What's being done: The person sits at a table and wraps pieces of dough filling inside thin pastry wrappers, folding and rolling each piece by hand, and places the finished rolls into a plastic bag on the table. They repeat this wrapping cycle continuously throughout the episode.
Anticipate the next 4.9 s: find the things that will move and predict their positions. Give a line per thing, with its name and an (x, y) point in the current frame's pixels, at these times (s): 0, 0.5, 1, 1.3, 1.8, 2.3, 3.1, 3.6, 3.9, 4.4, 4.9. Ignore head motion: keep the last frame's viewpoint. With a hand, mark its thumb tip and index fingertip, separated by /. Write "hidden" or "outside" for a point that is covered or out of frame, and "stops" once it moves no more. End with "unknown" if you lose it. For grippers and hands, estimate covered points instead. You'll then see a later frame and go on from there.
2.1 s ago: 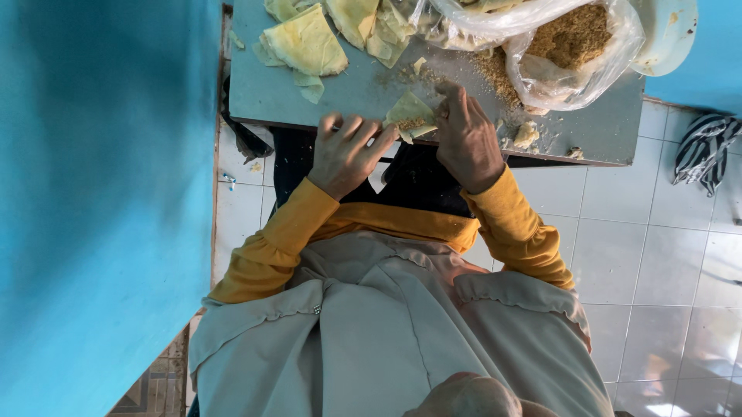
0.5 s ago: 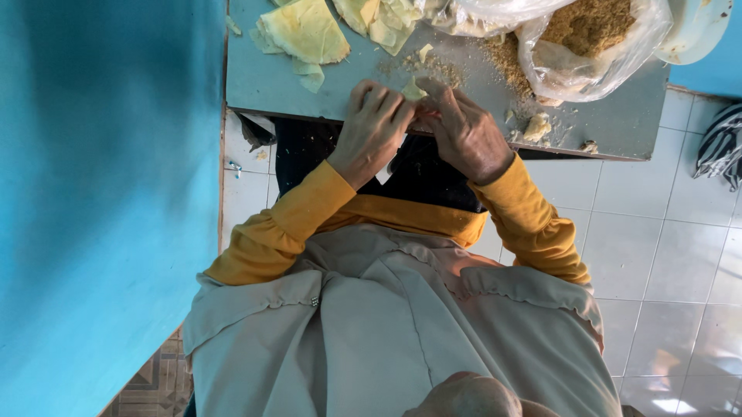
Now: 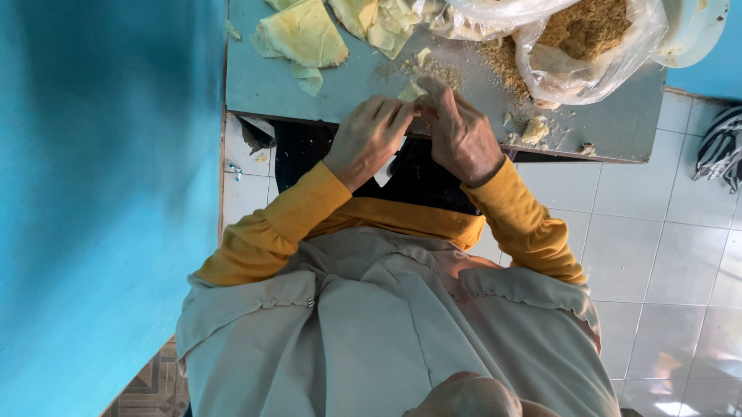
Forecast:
thin yellow pastry wrapper: hidden hidden hidden hidden hidden hidden hidden hidden hidden (401, 38) (406, 82)
stack of fan-shaped pastry wrappers: (305, 34) (305, 34) (305, 34) (305, 34) (305, 34) (300, 23) (293, 6) (292, 3) (291, 3) (302, 19) (302, 19)
left hand: (403, 121)/(405, 107) (398, 108)/(404, 93) (396, 118)/(398, 106) (416, 131)/(397, 98) (309, 36)/outside (276, 28)/outside (279, 20)/outside (282, 26)/outside (273, 29)/outside (326, 34)/(333, 19) (381, 82)/(384, 71)
right hand: (429, 109)/(442, 74) (430, 90)/(423, 58) (424, 105)/(430, 71) (435, 125)/(427, 86) (421, 74)/(415, 37) (337, 46)/(329, 8) (318, 27)/outside (315, 14)/outside (316, 16)/outside (422, 38)/outside (430, 87)/(446, 46)

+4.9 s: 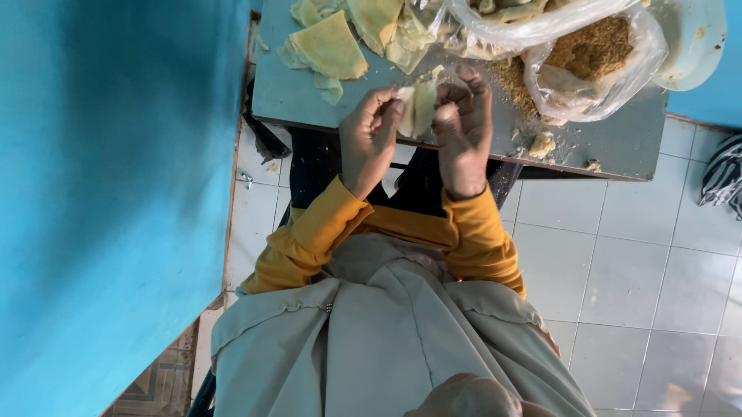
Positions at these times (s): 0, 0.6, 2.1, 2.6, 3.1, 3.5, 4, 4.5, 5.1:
thin yellow pastry wrapper: (421, 104) (463, 98) (428, 134) (427, 132) (424, 137) (425, 133) (430, 132) stops
left hand: (397, 104)/(401, 94) (389, 93)/(387, 70) (407, 152)/(412, 139) (405, 148)/(408, 142) stops
right hand: (444, 109)/(459, 73) (485, 104)/(529, 58) (539, 171)/(519, 142) (463, 141)/(433, 110) (453, 146)/(424, 112) (448, 134)/(436, 125) (472, 170)/(456, 150) (579, 52)/(578, 45) (457, 112)/(464, 103)

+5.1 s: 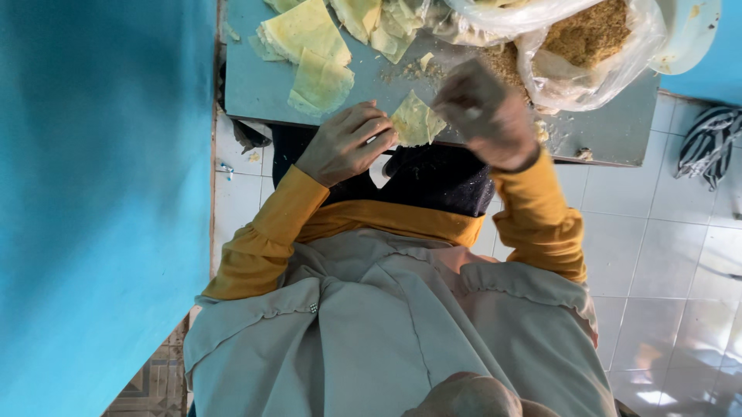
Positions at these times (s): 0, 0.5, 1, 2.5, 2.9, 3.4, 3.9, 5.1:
left hand: (390, 137)/(391, 133) (389, 137)/(387, 136) (389, 139)/(396, 131) (404, 114)/(398, 108) (394, 129)/(397, 117) (399, 127)/(402, 112) (398, 138)/(397, 122) (329, 81)/(304, 64)
right hand: (443, 100)/(451, 91) (433, 130)/(426, 110) (448, 121)/(440, 88) (421, 106)/(418, 59) (422, 123)/(424, 89) (425, 120)/(425, 80) (427, 126)/(432, 97) outside

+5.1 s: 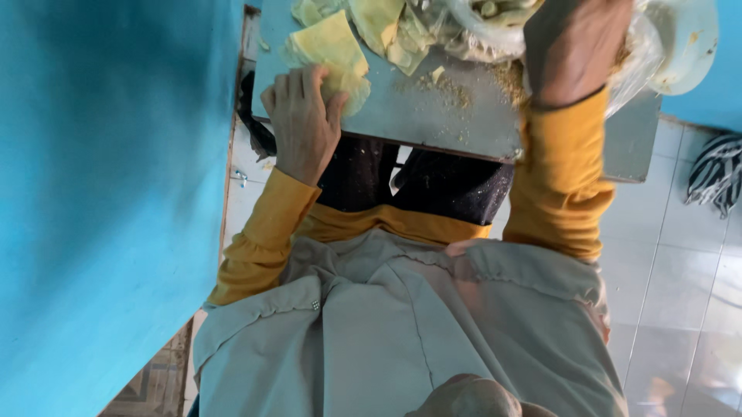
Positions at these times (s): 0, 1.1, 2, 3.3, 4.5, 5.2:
thin yellow pastry wrapper: (344, 90) (425, 105) (425, 109) (419, 115) (421, 112) (425, 105)
left hand: (347, 87)/(325, 71) (404, 139)/(409, 114) (402, 145)/(407, 127) (399, 139)/(397, 131) (400, 125)/(393, 122) (411, 134)/(415, 118)
right hand: outside (499, 146)/(494, 124) (491, 130)/(458, 109) (544, 35)/(554, 32) (452, 111)/(453, 103) (452, 116)/(447, 85)

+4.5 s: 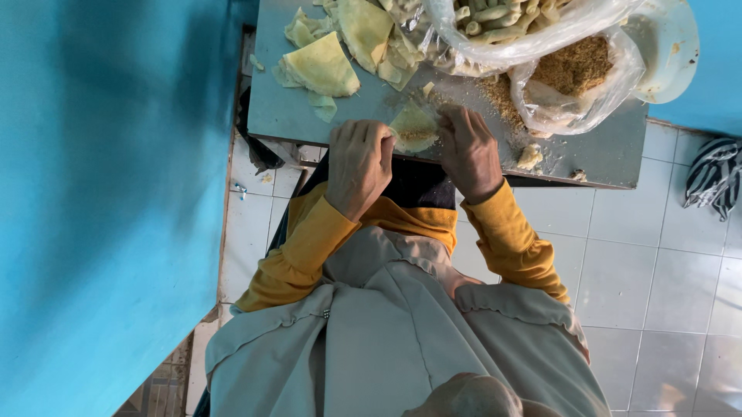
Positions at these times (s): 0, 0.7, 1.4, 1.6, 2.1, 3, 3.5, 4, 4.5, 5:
left hand: (393, 140)/(386, 138) (405, 148)/(408, 134) (406, 137)/(405, 126) (400, 137)/(403, 124) (400, 133)/(404, 121) (399, 145)/(399, 134) (401, 136)/(395, 112) (314, 74)/(309, 36) (289, 71)/(282, 44) (306, 70)/(292, 40)
right hand: (444, 125)/(444, 118) (444, 130)/(438, 101) (415, 119)/(420, 89) (420, 134)/(423, 108) (421, 123)/(428, 92) (421, 131)/(421, 104) (429, 140)/(420, 98) (521, 24)/outside (334, 72)/(331, 43) (327, 64)/(329, 15)

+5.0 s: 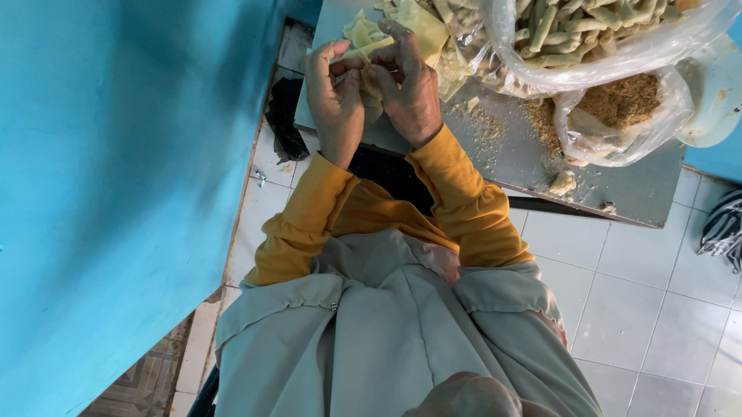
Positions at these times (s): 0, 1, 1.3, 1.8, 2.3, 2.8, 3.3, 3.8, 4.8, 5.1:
thin yellow pastry wrapper: (369, 51) (458, 137) (455, 146) (454, 148) (454, 148) (454, 148) (449, 149) (450, 150) (450, 148) (444, 146)
stack of fan-shaped pastry wrappers: (362, 60) (380, 82) stops
left hand: (353, 71)/(347, 41) (406, 131)/(410, 119) (426, 177)/(431, 161) (422, 176)/(431, 159) (423, 173)/(432, 157) (424, 173)/(433, 158) (427, 170)/(430, 160) (428, 167)/(430, 159) (425, 157)/(415, 148) (424, 156)/(415, 151)
right hand: (375, 68)/(385, 22) (452, 152)/(465, 129) (552, 197)/(541, 173) (561, 222)/(545, 204) (548, 232)/(540, 196) (554, 228)/(541, 197) (458, 156)/(448, 126) (487, 169)/(470, 160) (497, 134)/(508, 122) (449, 166)/(445, 152)

